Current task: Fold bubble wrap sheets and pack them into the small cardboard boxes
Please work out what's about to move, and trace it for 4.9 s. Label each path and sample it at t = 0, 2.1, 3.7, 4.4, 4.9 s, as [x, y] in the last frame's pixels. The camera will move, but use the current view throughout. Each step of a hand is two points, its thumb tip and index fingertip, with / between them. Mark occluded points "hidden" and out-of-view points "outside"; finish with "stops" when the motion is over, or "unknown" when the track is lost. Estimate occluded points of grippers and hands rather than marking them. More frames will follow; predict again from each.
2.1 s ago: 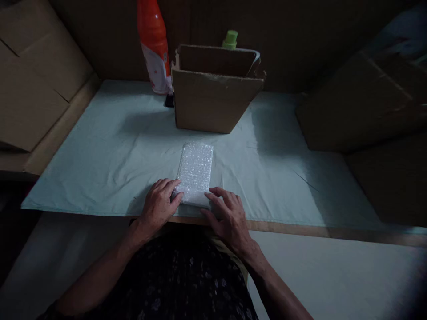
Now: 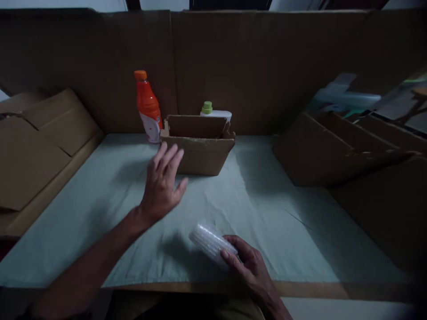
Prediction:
bubble wrap sheet: [213, 245] [155, 226] hidden hidden hidden
small cardboard box with red packets: [198, 146] [186, 212] [97, 133] stops
left hand: [184, 178]/[183, 153] [137, 246]/[129, 219] [112, 148]/[101, 150] [107, 147]/[95, 149] [128, 176]/[123, 164]
right hand: [222, 247]/[218, 245] [238, 250]/[239, 229] [133, 189]/[127, 182] [134, 188]/[128, 183] [126, 191]/[127, 186]

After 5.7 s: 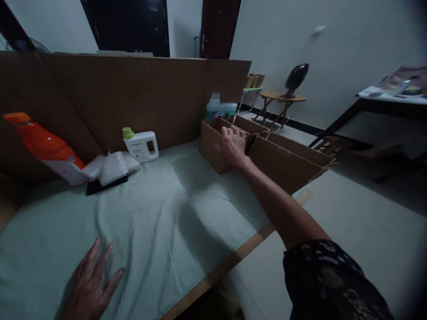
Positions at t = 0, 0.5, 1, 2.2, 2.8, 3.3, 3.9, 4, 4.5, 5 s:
small cardboard box with snack bag: [222, 146] [185, 182] [161, 213] [163, 190] [159, 188] [150, 189] [133, 190] stops
bubble wrap sheet: [115, 167] [115, 167] [115, 167] [115, 167] [111, 158] outside [36, 280] [52, 280] [120, 278] [148, 303]
left hand: [118, 268]/[114, 243] [119, 269]/[113, 242] [127, 272]/[119, 253] [106, 171]/[109, 166] [102, 158]/[107, 158] outside/[17, 237] [52, 254]/[78, 238] unknown
right hand: [214, 143]/[221, 135] [204, 188]/[204, 190] [197, 209]/[195, 218] [184, 198]/[190, 206] [184, 200]/[190, 205] [179, 201]/[179, 195] [171, 203]/[171, 190] [174, 216]/[173, 202] [130, 295]/[123, 262] [175, 243]/[173, 223]

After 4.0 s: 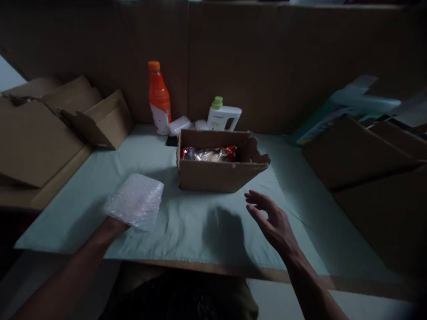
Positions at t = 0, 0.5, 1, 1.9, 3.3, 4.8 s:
bubble wrap sheet: [147, 194] [181, 224] [199, 256] [203, 231] [196, 242] [236, 163]
right hand: [243, 204]/[242, 190] [193, 240]/[197, 214] [233, 227]/[235, 208] [209, 270]/[212, 250] [211, 250]/[207, 238] [269, 160]/[254, 155]

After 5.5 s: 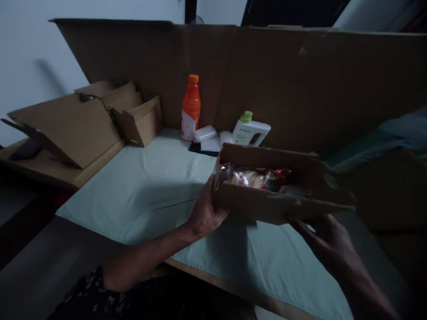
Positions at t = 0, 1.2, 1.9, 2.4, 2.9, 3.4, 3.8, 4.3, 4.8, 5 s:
small cardboard box with snack bag: [270, 187] [103, 142] [116, 149] stops
small cardboard box with tissue packs: [404, 262] [404, 262] [404, 262] [404, 262] outside [239, 202] [240, 189] [232, 181] [226, 179] [219, 177]
short bubble wrap sheet: hidden [226, 142] [226, 142] [226, 142] [226, 142] [226, 142] [226, 142] [226, 142] [262, 181] [287, 209]
long bubble wrap sheet: hidden [226, 142] [226, 142] [226, 142] [226, 142] [226, 142] [226, 142] [226, 142] [264, 175] [289, 197]
left hand: [226, 205]/[218, 176] [115, 172]/[92, 166] unknown

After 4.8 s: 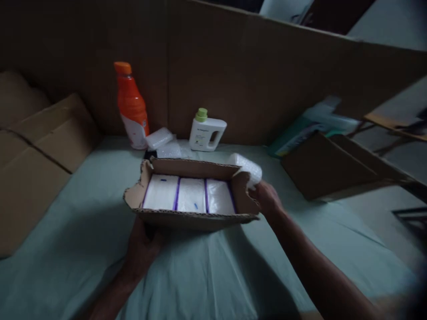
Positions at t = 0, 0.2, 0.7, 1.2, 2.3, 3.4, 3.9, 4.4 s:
small cardboard box with tissue packs: [191, 196] [183, 195] [189, 191] [195, 178] stops
short bubble wrap sheet: [228, 186] [256, 212] [256, 212] [244, 207] [135, 284] [127, 303] [114, 287] [141, 242]
long bubble wrap sheet: [229, 177] [254, 197] [254, 197] [247, 195] [180, 252] [168, 262] [182, 271] [236, 258]
left hand: [162, 225]/[153, 211] [163, 225]/[152, 209] [168, 215]/[157, 195] [157, 242]/[147, 221] [142, 256]/[141, 227] [132, 262]/[134, 241] [109, 263]/[109, 264] [124, 214]/[131, 218]

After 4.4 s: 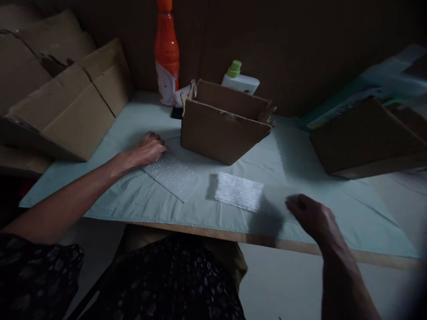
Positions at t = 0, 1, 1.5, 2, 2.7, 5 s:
small cardboard box with tissue packs: [225, 122] [220, 109] [217, 111] stops
short bubble wrap sheet: [171, 175] [175, 174] [194, 175] [205, 171] stops
long bubble wrap sheet: [240, 192] [240, 192] [240, 192] [251, 192] [243, 193] [162, 205]
left hand: [160, 153]/[164, 158] [182, 136]/[181, 116] [199, 210]/[203, 190] [206, 199]/[212, 183] [197, 186]/[197, 180] [171, 203]/[160, 177]
right hand: [284, 201]/[292, 209] [233, 137]/[234, 130] [260, 174]/[258, 166] [256, 204]/[256, 193] [258, 190]/[243, 183] [210, 279]/[207, 269]

